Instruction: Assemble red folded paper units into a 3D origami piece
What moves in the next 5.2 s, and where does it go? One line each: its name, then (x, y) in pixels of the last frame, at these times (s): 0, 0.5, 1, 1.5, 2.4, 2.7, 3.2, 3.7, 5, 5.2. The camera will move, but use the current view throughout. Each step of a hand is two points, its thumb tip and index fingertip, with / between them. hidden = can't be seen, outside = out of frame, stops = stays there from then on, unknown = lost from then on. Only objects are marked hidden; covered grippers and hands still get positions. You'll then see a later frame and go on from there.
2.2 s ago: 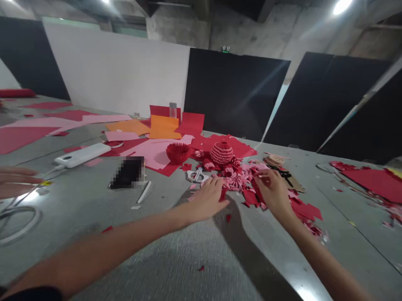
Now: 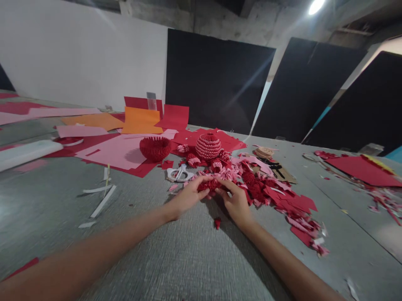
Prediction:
red pleated origami piece: (210, 186) (203, 183) (206, 176) (211, 178) (211, 179) (214, 178) (222, 184) (221, 184) (220, 176) (219, 178)
left hand: (212, 190)/(216, 179) (211, 182)/(211, 181) (221, 176)/(214, 174) (218, 166)/(220, 165) (213, 168)/(218, 168) (217, 165)/(223, 165) (229, 176)/(231, 179) (230, 182)/(231, 181) (235, 184)/(233, 164) (237, 190)/(235, 169)
right hand: (218, 189)/(214, 179) (290, 155)/(235, 149) (306, 153)/(241, 146) (288, 154)/(236, 150) (262, 161)/(274, 194) (251, 164)/(249, 184) (235, 185)/(235, 173) (227, 189)/(224, 175) (233, 183)/(235, 168) (232, 184)/(238, 174)

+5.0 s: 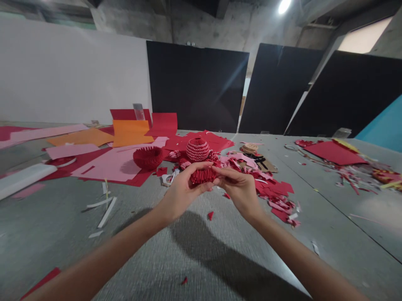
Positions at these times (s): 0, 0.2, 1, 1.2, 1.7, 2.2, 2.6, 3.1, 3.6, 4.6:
red pleated origami piece: (203, 176) (202, 178) (191, 176) (192, 174) (192, 172) (193, 173) (192, 176) (193, 176) (194, 178) (200, 181)
small red folded paper unit: (210, 215) (210, 215) (212, 216) (213, 202) (209, 169) (210, 172) (206, 178) (205, 179) hidden hidden
left hand: (214, 181)/(213, 165) (217, 185)/(215, 169) (205, 180)/(203, 167) (206, 177)/(204, 166) (207, 175)/(201, 164) (211, 179)/(205, 168) (207, 181)/(203, 170) (204, 182)/(203, 173) (207, 185)/(203, 176) (206, 175)/(210, 175)
right hand: (213, 180)/(213, 169) (212, 181)/(217, 173) (212, 219)/(214, 219) (211, 201)/(215, 202) (209, 174)/(210, 169) (209, 178)/(209, 167) (207, 183)/(207, 172) (205, 184)/(204, 174) (206, 185)/(210, 176) (209, 181)/(206, 173)

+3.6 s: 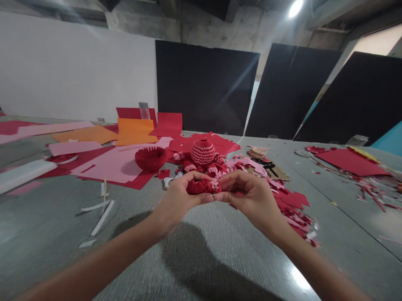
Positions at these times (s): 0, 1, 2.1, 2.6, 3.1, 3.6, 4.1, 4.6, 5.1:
red pleated origami piece: (202, 186) (209, 191) (204, 190) (199, 203) (198, 202) (211, 182) (209, 177) (209, 180) (210, 180)
small red folded paper unit: (234, 206) (234, 206) hidden (231, 201) (235, 205) (234, 167) (226, 174) (222, 176) (222, 176)
left hand: (215, 196)/(212, 185) (216, 184)/(220, 184) (209, 180)/(210, 180) (205, 196)/(204, 194) (202, 193)/(203, 191) (217, 175)/(218, 175) (214, 167)/(216, 167) (216, 172)/(217, 172) (215, 172)/(217, 171)
right hand: (215, 197)/(220, 185) (219, 192)/(216, 182) (220, 188)/(214, 188) (234, 204)/(229, 202) (239, 208)/(236, 210) (239, 171)/(234, 167) (231, 178)/(226, 175) (230, 179)/(224, 177) (236, 183)/(224, 179)

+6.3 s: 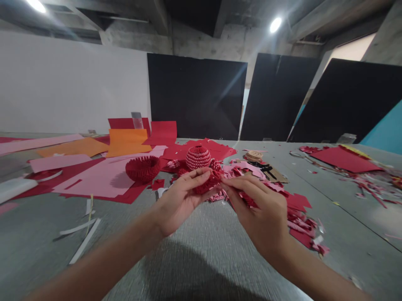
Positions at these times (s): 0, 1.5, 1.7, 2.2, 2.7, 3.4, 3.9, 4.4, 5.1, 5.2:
right hand: (231, 186)/(223, 184) (233, 189)/(223, 184) (235, 188)/(224, 184) (236, 192)/(218, 180) (235, 192)/(217, 183) (231, 190)/(222, 185) (230, 193)/(220, 187) (231, 194)/(220, 188) (230, 196)/(223, 190) (231, 198)/(222, 191)

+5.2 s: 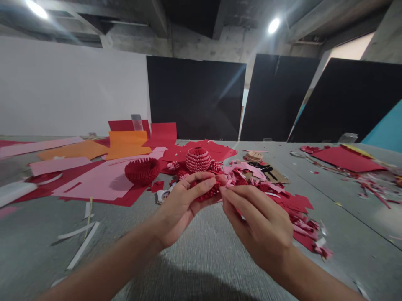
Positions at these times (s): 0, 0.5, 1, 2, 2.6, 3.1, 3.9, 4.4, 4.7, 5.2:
left hand: (214, 179)/(214, 177) (214, 180)/(215, 179) (211, 178)/(210, 175) (210, 178)/(211, 176) (208, 176)/(207, 174) (216, 180)/(215, 178) (218, 193)/(218, 173) (220, 191)/(220, 176) stops
right hand: (230, 201)/(220, 194) (229, 197)/(222, 191) (232, 197)/(221, 189) (231, 190)/(223, 189) (229, 190)/(221, 188) (225, 194)/(219, 192) (225, 194)/(220, 194) (234, 189)/(222, 177) (235, 191)/(221, 175) (235, 189)/(224, 172)

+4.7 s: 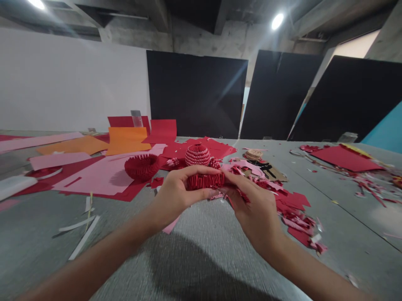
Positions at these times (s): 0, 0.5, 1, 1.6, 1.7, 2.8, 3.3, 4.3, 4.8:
left hand: (220, 189)/(221, 174) (219, 189)/(218, 173) (219, 188)/(218, 173) (219, 187)/(216, 171) (220, 186)/(215, 171) (214, 192)/(222, 178) stops
right hand: (233, 186)/(220, 171) (233, 184)/(222, 168) (232, 185)/(223, 173) (222, 181)/(221, 179) (223, 180)/(222, 180) (224, 180)/(226, 190) (231, 173)/(230, 181) (229, 174)/(230, 180) (226, 177)/(225, 179)

